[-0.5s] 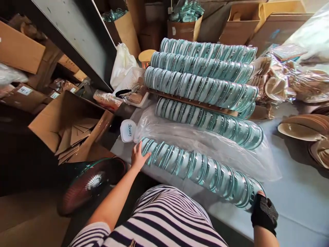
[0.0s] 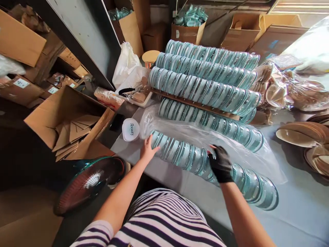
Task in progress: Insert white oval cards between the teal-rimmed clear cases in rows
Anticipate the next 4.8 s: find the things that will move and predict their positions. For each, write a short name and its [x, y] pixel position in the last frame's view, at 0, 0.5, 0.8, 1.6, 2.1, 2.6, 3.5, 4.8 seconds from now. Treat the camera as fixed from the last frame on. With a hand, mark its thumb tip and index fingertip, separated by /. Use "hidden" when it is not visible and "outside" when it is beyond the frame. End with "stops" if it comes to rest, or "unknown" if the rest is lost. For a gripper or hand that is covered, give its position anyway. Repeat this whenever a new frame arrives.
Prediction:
row of teal-rimmed clear cases: [208, 167] [207, 168] [201, 164] [209, 167] [208, 166] [210, 168] [211, 168] [208, 167]
left hand: [157, 147]/[150, 136] [157, 145]/[159, 140] [158, 144]/[159, 140] [165, 155]/[168, 145] [165, 154]/[168, 144] [165, 154]/[168, 144] [176, 160]/[182, 148] [184, 164]/[190, 152]
right hand: [209, 153]/[209, 148] [162, 138]/[163, 137] [158, 143]/[159, 142] [172, 141]/[173, 141] [171, 145]/[172, 145] [163, 166]/[164, 164] unknown

